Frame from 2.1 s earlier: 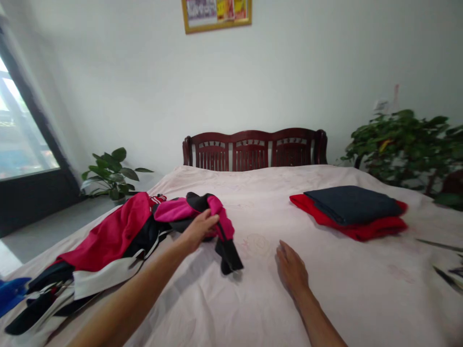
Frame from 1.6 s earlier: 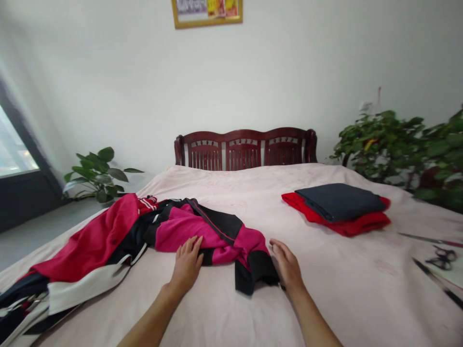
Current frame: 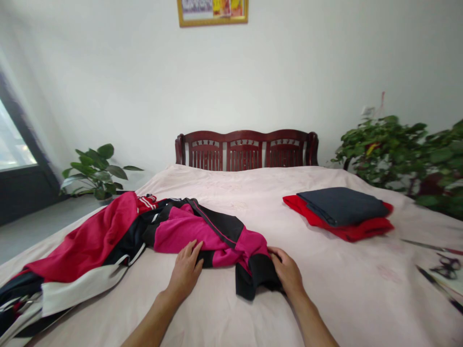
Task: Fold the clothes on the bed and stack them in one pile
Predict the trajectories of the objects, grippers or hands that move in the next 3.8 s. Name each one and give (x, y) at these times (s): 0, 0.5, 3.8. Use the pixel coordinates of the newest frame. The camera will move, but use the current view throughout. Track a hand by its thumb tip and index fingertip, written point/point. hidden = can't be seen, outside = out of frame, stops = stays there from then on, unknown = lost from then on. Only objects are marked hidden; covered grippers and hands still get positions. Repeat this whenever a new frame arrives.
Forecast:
magenta jacket with black sleeves: (208, 238) (209, 238) (253, 253)
left hand: (199, 258)/(203, 242) (199, 258)/(203, 242) (178, 242)/(177, 229)
right hand: (272, 253)/(266, 248) (272, 253)/(266, 247) (337, 237)/(330, 231)

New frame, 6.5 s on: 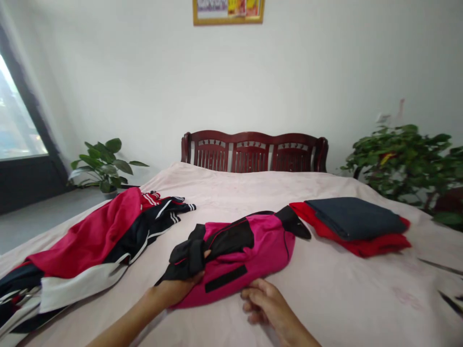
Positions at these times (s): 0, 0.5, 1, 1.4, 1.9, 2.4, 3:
magenta jacket with black sleeves: (235, 254) (230, 253) (233, 248) (217, 262) (212, 259) (217, 245) (221, 235)
left hand: (205, 269)/(209, 252) (186, 287)/(193, 246) (189, 250)/(197, 234) (149, 241)/(150, 234) (136, 195)/(137, 206) (207, 188)/(202, 172) (163, 232)/(166, 229)
right hand: (245, 290)/(244, 287) (288, 227)/(287, 216) (273, 232)/(275, 230) (275, 281)/(267, 266) (288, 311)/(284, 306) unknown

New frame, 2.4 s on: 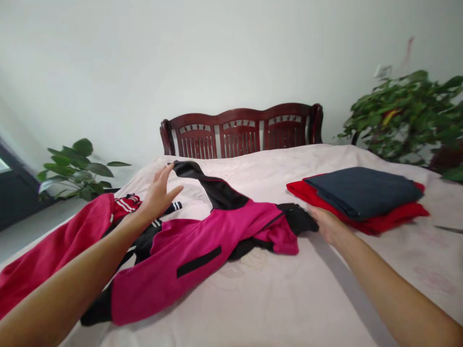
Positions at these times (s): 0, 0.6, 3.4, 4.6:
magenta jacket with black sleeves: (197, 261) (206, 241) (225, 261) (236, 260)
left hand: (180, 185)/(172, 164) (126, 253)/(133, 246) (148, 243)/(152, 250) (164, 279)/(173, 276)

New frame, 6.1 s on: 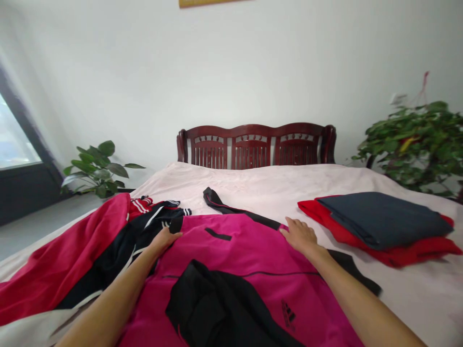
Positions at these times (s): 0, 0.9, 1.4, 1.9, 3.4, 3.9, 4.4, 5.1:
magenta jacket with black sleeves: (242, 275) (244, 269) (245, 264) (245, 281) (243, 263) (242, 266) (250, 268) (232, 281)
left hand: (182, 232)/(177, 232) (189, 229)/(191, 215) (185, 225)/(186, 211) (216, 232)/(224, 226) (258, 330)/(275, 282) (198, 218)/(202, 213) (193, 233)/(193, 224) (144, 276)/(146, 273)
right hand: (283, 229)/(286, 222) (273, 214)/(270, 208) (261, 211)/(258, 210) (271, 269)/(262, 270) (246, 282)/(233, 264) (262, 182)/(262, 172) (309, 228)/(310, 230) (344, 276)/(348, 274)

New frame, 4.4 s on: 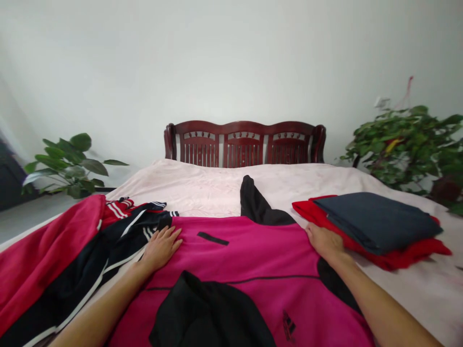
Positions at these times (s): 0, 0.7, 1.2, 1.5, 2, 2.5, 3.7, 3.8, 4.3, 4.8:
magenta jacket with black sleeves: (242, 278) (223, 300) (243, 303) (245, 313) (245, 318) (247, 325) (246, 285) (248, 286) (247, 286) (244, 295)
left hand: (179, 240)/(180, 230) (112, 303)/(118, 295) (119, 297)/(121, 279) outside/(108, 310) outside/(98, 336) outside (163, 290)/(174, 276) (183, 283)/(186, 263) (198, 240)/(198, 241) (129, 276)/(154, 265)
right hand: (304, 231)/(304, 233) (343, 286)/(346, 281) (365, 287)/(359, 279) outside/(314, 330) outside outside (301, 297)/(288, 270) (302, 294)/(290, 270) (306, 295)/(292, 271) (294, 338)/(285, 322)

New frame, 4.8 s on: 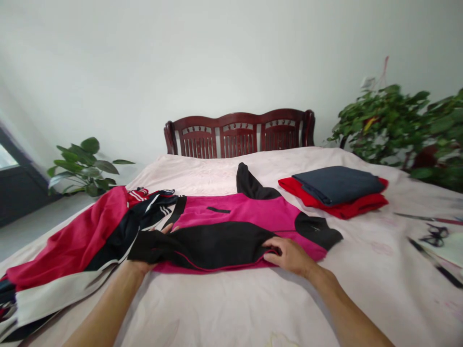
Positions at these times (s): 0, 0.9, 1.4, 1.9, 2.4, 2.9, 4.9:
left hand: (162, 222)/(175, 220) (158, 238)/(162, 226) (156, 234)/(151, 230) (146, 240)/(146, 237) (196, 246)/(200, 233) (192, 252)/(193, 234) (151, 235)/(143, 228)
right hand: (267, 253)/(263, 248) (281, 234)/(280, 237) (280, 237)/(280, 237) (284, 243)/(286, 240) (257, 259)/(250, 235) (262, 249)/(262, 231) (309, 252)/(303, 242)

